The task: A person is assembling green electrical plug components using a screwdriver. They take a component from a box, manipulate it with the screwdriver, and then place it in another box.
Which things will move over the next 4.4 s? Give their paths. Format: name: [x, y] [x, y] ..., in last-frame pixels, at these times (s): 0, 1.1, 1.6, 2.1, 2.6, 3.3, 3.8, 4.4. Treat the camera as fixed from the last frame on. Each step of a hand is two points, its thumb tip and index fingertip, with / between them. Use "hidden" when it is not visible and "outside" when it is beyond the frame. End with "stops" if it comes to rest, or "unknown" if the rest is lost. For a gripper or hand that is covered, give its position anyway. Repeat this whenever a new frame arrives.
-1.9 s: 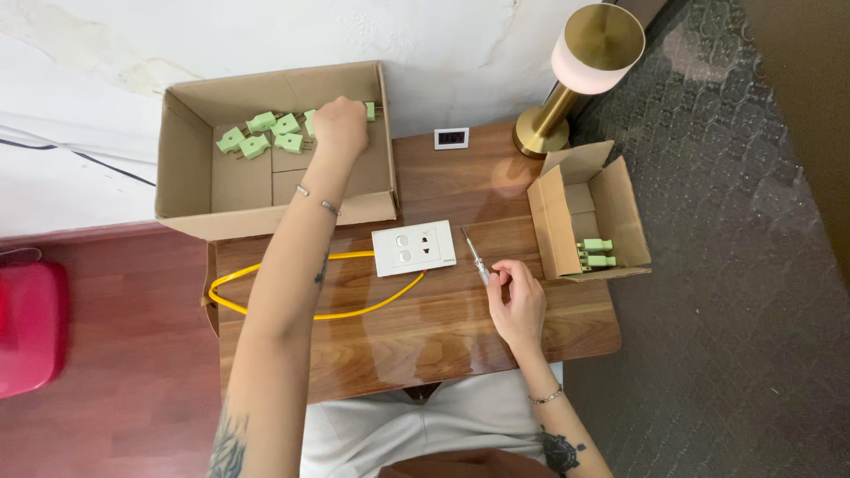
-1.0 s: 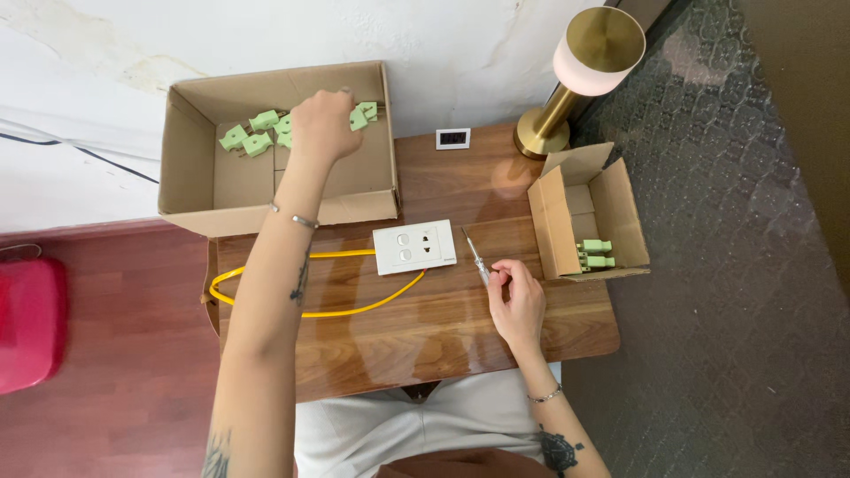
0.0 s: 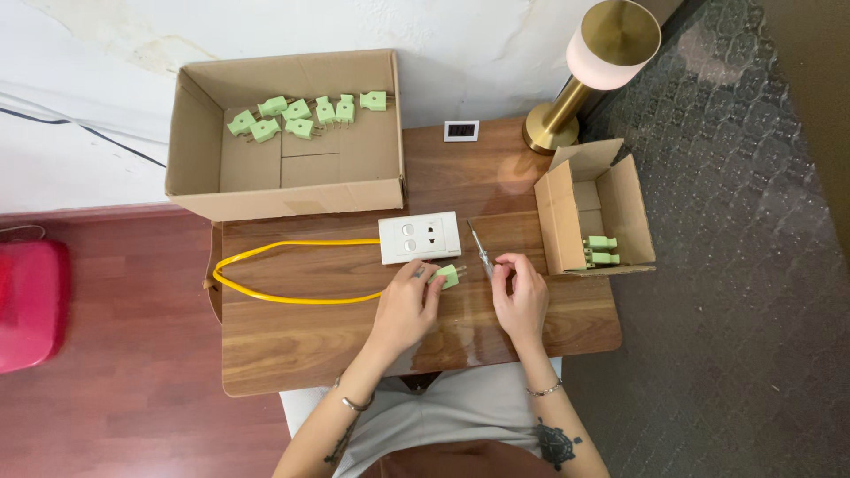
clear-handled tester screwdriver: [483, 256] [483, 256] [485, 258] [507, 275] [487, 277] [472, 273] [469, 273] [462, 278]
left hand: [441, 278]/[442, 274] [458, 300]/[448, 280] stops
right hand: [498, 268]/[499, 263] [500, 269]/[506, 257] [488, 271]/[498, 268] [500, 275]/[511, 272] [474, 278]/[482, 274] [458, 274]/[467, 268] [454, 275]/[462, 271] [451, 279]/[449, 284]

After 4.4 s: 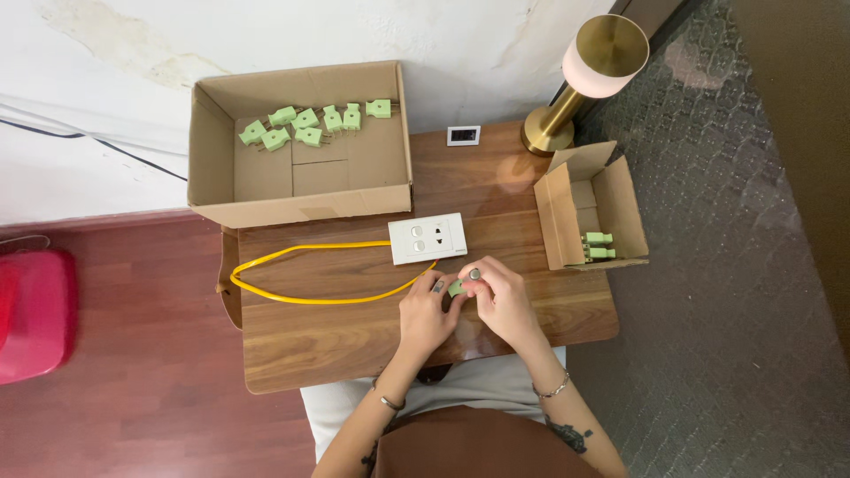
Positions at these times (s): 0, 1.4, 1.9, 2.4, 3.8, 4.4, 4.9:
right hand: [462, 277]/[460, 282] [462, 276]/[473, 272] [457, 279]/[465, 274] [474, 279]/[467, 274] [475, 275]/[477, 275] [476, 279]/[476, 267] [467, 284]/[468, 260]

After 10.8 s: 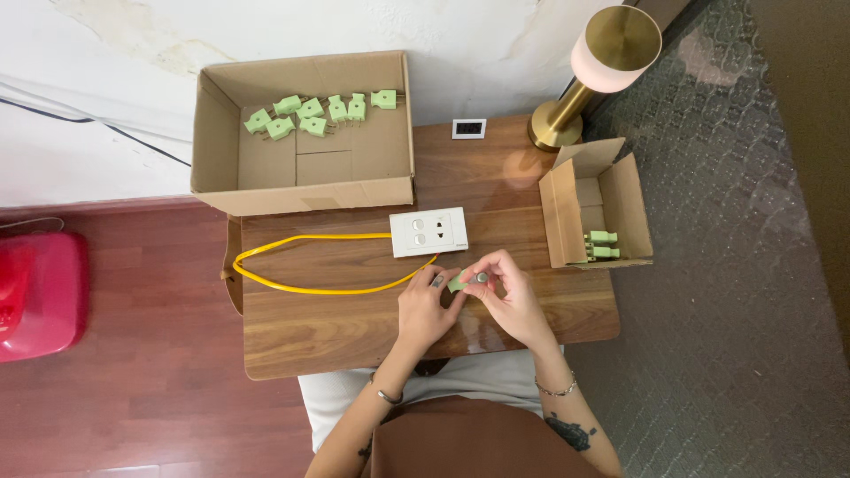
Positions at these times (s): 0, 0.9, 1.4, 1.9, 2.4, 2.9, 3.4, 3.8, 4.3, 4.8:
clear-handled tester screwdriver: [477, 279] [476, 272] [478, 277] [473, 272] [474, 277] [486, 277] [513, 250] stops
right hand: [462, 285]/[473, 271] [470, 282]/[467, 255] [465, 284]/[475, 274] [472, 281]/[468, 256] [467, 282]/[466, 273] [487, 279]/[486, 265] [513, 269]/[515, 271] [508, 273]/[500, 269] [491, 279]/[481, 273] [471, 292]/[468, 277]

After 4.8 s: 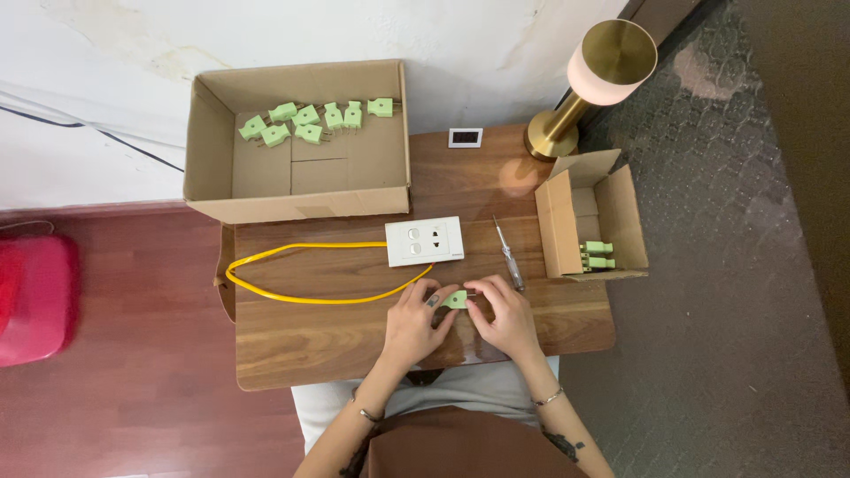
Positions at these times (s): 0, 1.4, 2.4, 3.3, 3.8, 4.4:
green plug cover: hidden [465, 291] [464, 277] [462, 280] [463, 270] [464, 270]
right hand: [466, 301]/[463, 286] [471, 305]/[473, 284] [472, 285]/[465, 274] [473, 285]/[463, 275] [483, 286]/[463, 272] [474, 294]/[471, 291]

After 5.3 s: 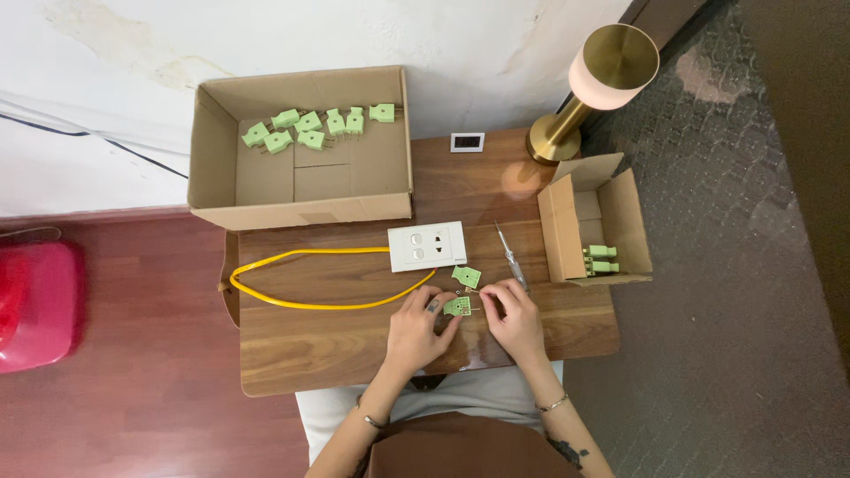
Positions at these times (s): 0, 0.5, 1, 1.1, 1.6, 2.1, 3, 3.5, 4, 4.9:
small metal plug prong: [473, 311] [472, 308] [475, 307] [478, 303] [476, 293] hidden hidden hidden hidden hidden
left hand: [456, 321]/[454, 303] [456, 321]/[453, 301] [456, 321]/[453, 301] [456, 321]/[454, 302] [456, 321]/[454, 303] [455, 321]/[455, 301] [431, 287]/[428, 284] [433, 315]/[434, 315] stops
right hand: [483, 295]/[482, 295] [476, 309]/[476, 304] [476, 311]/[475, 309] [481, 306]/[479, 303] [482, 298]/[481, 296] [467, 316]/[468, 299] stops

